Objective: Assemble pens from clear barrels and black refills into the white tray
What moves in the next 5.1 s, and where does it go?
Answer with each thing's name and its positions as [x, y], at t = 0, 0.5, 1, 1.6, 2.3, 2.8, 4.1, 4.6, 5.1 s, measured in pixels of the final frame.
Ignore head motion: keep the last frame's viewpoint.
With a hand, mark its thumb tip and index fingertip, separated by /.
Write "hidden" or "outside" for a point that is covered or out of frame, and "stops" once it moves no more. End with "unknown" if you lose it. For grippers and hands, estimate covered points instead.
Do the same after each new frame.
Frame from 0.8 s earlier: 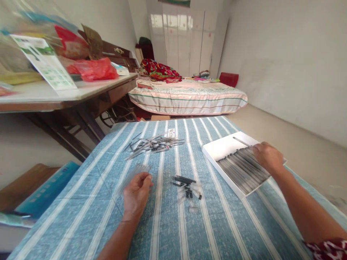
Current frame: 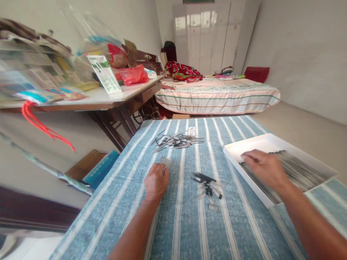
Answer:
clear pen barrel: hidden hidden [181, 168] [188, 176] [188, 190] [185, 183] [187, 189] [187, 189] [187, 192]
thin black pen refill: hidden hidden [204, 174] [206, 166] hidden hidden hidden hidden hidden
left hand: [166, 169]/[166, 167] [169, 172]/[168, 174] [180, 172]/[181, 172] [191, 178]/[194, 170] [194, 183]/[200, 177] [187, 177]/[191, 169] [191, 183]/[198, 176] [191, 183]/[198, 179] [193, 186]/[200, 184]
right hand: [245, 158]/[242, 160] [209, 176]/[210, 179] [213, 177]/[213, 180] [213, 165]/[210, 168] [204, 171]/[205, 176] [204, 177]/[206, 181] [201, 172]/[200, 172] [199, 173]/[200, 174] [201, 178]/[199, 178]

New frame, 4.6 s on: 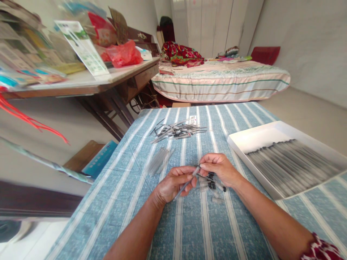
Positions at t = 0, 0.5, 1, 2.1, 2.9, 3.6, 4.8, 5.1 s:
clear pen barrel: [187, 183] [188, 185] [189, 186] [189, 186] [190, 187] [195, 186] [183, 166] [185, 166]
small black pen tip: [200, 166] [201, 170] hidden hidden hidden hidden [167, 155] [166, 156]
left hand: [192, 177]/[200, 172] [194, 179]/[201, 176] [195, 183]/[201, 179] [196, 182]/[202, 178] [198, 185]/[201, 179] [203, 186]/[205, 183] [180, 161]/[176, 159] [181, 162]/[177, 160]
right hand: [201, 166]/[201, 166] [203, 171]/[201, 171] [201, 172]/[209, 181] [202, 168]/[209, 177] [203, 169]/[210, 178] [201, 168]/[211, 176] [211, 181]/[211, 182] [206, 179]/[207, 177]

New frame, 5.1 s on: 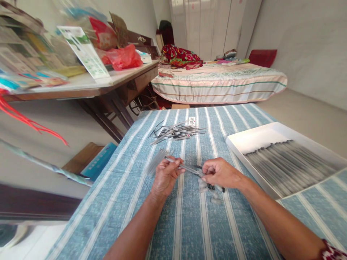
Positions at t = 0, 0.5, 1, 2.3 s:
clear pen barrel: [184, 168] [187, 166] [188, 169] [268, 133]
small black pen tip: [166, 157] [166, 161] [166, 164] [252, 124]
left hand: [181, 163]/[176, 161] [182, 163]/[182, 165] [183, 165]/[183, 167] [167, 161]/[165, 164]
right hand: [205, 180]/[206, 178] [202, 174]/[202, 175] [201, 173]/[203, 175] [281, 139]/[277, 141]

